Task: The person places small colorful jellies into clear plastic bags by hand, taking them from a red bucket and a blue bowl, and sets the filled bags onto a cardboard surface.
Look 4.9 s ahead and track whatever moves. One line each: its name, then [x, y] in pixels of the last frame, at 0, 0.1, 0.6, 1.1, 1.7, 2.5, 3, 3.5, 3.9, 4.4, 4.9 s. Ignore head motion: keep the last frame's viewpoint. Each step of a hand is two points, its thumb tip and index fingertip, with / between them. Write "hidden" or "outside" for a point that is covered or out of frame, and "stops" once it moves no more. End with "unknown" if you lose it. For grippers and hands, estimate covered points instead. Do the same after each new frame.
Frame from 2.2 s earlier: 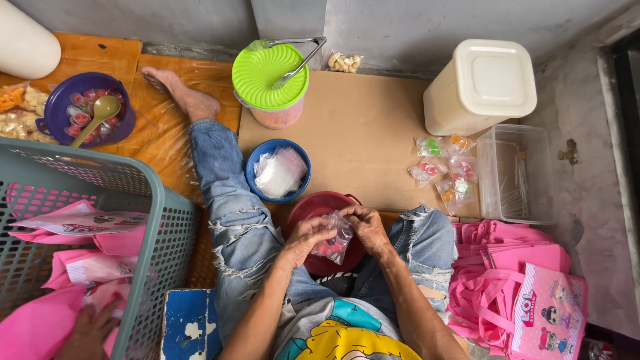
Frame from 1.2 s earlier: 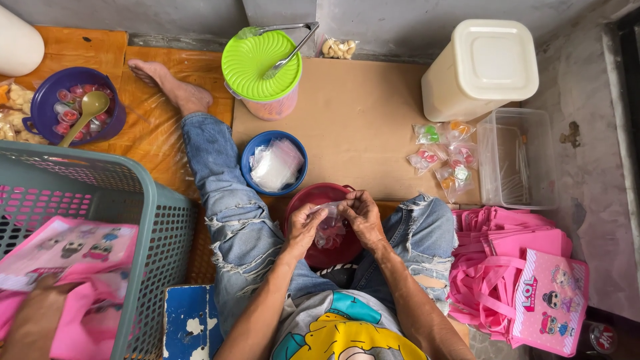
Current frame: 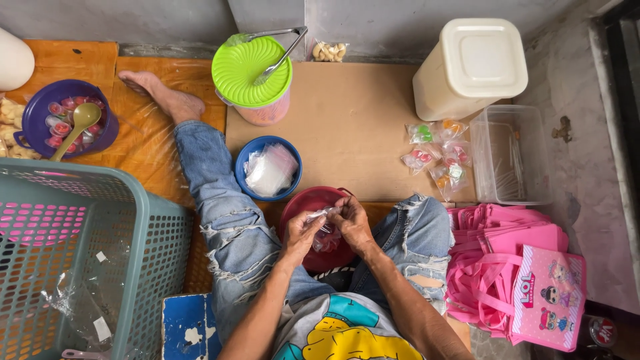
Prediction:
clear plastic bag of red and purple jellies: [325, 230] [325, 230] [325, 230] [324, 231] [325, 231] [327, 228] [329, 230] [331, 221] [325, 221] [328, 221] [332, 217]
clear bag of green jellies: [455, 172] [455, 172] [455, 172] [455, 172] [455, 172] [455, 172] [455, 172] [455, 172] [455, 160] [455, 145] [456, 155]
left hand: [325, 219]/[323, 213] [326, 220]/[324, 215] [327, 217]/[325, 217] [320, 218]/[319, 217] [324, 224]/[322, 223] [319, 215]/[319, 217] [320, 211]/[320, 217] [321, 209]/[317, 210] [320, 203]/[318, 204] [322, 204]/[319, 205] [328, 201]/[324, 203]
right hand: [328, 215]/[335, 205] [329, 216]/[336, 205] [332, 215]/[337, 207] [333, 213]/[341, 206] [327, 224]/[332, 209] [346, 214]/[354, 208] [340, 208]/[338, 213] [351, 196]/[349, 205] [446, 145]/[457, 131] [457, 143]/[462, 134] [462, 144]/[463, 138]

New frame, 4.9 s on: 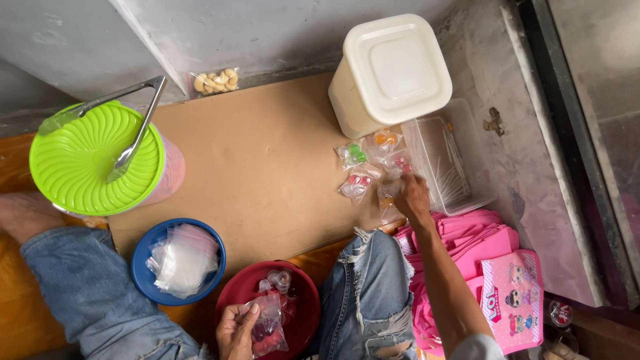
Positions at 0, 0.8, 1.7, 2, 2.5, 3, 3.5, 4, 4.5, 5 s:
clear plastic bag of red and purple jellies: [266, 325] [264, 323] [283, 312] [294, 310] [334, 270] [387, 215] stops
clear plastic bag for red jellies: hidden hidden hidden hidden hidden hidden hidden hidden [136, 302] outside
clear bag of green jellies: [394, 186] [400, 166] [406, 166] stops
left hand: [254, 311]/[250, 313] [253, 309]/[249, 312] [261, 304]/[260, 307] [275, 308]/[275, 304] [301, 300]/[298, 287] outside/[193, 348] [179, 331]/[166, 324] [157, 289]/[139, 287] [135, 316]/[129, 300] outside
right hand: [398, 184]/[397, 173] [388, 171]/[397, 151] [290, 308]/[290, 268] [302, 329]/[287, 295] [346, 301]/[342, 285] [362, 288]/[380, 261] [345, 288]/[362, 267] [341, 290]/[356, 269] [337, 296]/[352, 273] outside

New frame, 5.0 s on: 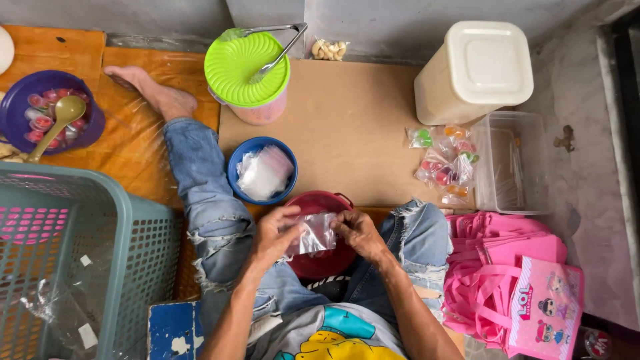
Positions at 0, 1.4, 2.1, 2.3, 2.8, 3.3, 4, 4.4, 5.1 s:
clear plastic bag for red jellies: [314, 233] [281, 217] [285, 212] [284, 213] [274, 215] [279, 215] [291, 209] [297, 207] [292, 213]
left hand: [299, 224]/[297, 210] [287, 207]/[282, 213] [305, 213]/[295, 210] [303, 210]/[291, 207] [297, 211]/[284, 208] [297, 212]/[288, 208] [287, 202]/[296, 200] [280, 203]/[288, 201] [302, 212]/[285, 206]
right hand: [333, 222]/[332, 226] [323, 231]/[317, 224] [307, 221]/[309, 214] [312, 216]/[306, 211] [306, 238]/[307, 236] [313, 218]/[318, 200] [305, 219]/[303, 212] [307, 222]/[303, 226] [326, 228]/[327, 223]

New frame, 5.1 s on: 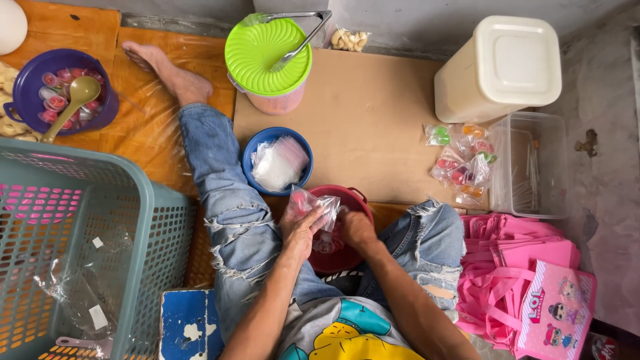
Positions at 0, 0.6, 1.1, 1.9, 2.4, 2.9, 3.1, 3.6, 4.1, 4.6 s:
clear plastic bag for red jellies: [313, 207] [304, 207] [304, 208] [306, 205] [305, 205] [303, 205] [308, 205] [306, 200] [327, 208] [339, 232]
left hand: [323, 207]/[306, 200] [314, 203]/[296, 203] [316, 202]/[296, 201] [323, 203]/[303, 201] [323, 203]/[301, 199] [321, 203]/[298, 199] [325, 205]/[302, 201] [325, 205]/[302, 197] [323, 205]/[311, 200] [340, 225]/[341, 222]
right hand: [341, 223]/[343, 219] [347, 209]/[345, 204] [345, 211]/[348, 207] [328, 210]/[327, 208] [321, 241]/[320, 236] [330, 225]/[328, 213] [335, 213]/[337, 201] [323, 213]/[322, 207] [349, 209]/[343, 213] [353, 224]/[357, 214]

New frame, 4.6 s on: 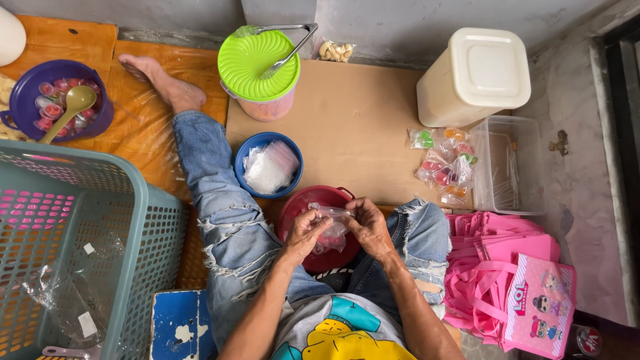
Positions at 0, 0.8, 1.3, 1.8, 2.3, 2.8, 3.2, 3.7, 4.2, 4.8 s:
left hand: [330, 221]/[330, 218] [333, 220]/[332, 226] [337, 223]/[337, 223] [331, 220]/[332, 221] [339, 222]/[339, 224] [332, 215]/[332, 216] [336, 209]/[341, 214] [331, 202]/[336, 208] stops
right hand: [342, 219]/[345, 210] [343, 217]/[349, 208] [341, 218]/[347, 208] [347, 217]/[354, 207] [345, 222]/[350, 209] [353, 214]/[360, 205] [364, 208]/[368, 202] [404, 171]/[416, 157] [457, 181]/[465, 169] [444, 164]/[442, 165]

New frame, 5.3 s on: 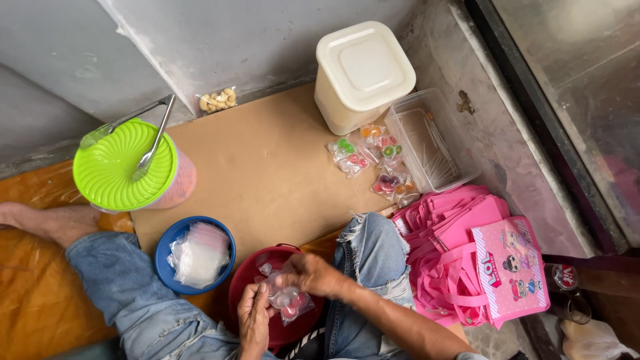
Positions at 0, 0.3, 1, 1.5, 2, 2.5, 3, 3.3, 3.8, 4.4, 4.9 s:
clear plastic bag for red jellies: [287, 295] [295, 308] [282, 289] [361, 171] stops
small clear plastic bag: hidden hidden hidden hidden hidden [184, 267] [226, 299] [258, 332] [242, 329] [233, 329] [208, 327]
left hand: [262, 288]/[271, 290] [273, 305]/[277, 300] [246, 307]/[257, 300] [221, 307]/[224, 298] [175, 278]/[169, 272] [172, 274]/[172, 269] [211, 310]/[213, 300] [242, 339]/[237, 320] [263, 324]/[253, 321] [260, 325]/[248, 317] [212, 310]/[212, 314]
right hand: [282, 277]/[287, 270] [285, 303]/[285, 303] [274, 334]/[280, 313] [333, 246]/[331, 238] [280, 282]/[284, 273] [269, 283]/[277, 272] [258, 301]/[266, 277] [271, 310]/[273, 310] [263, 325]/[273, 328] [253, 328]/[253, 296] [277, 303]/[271, 297]

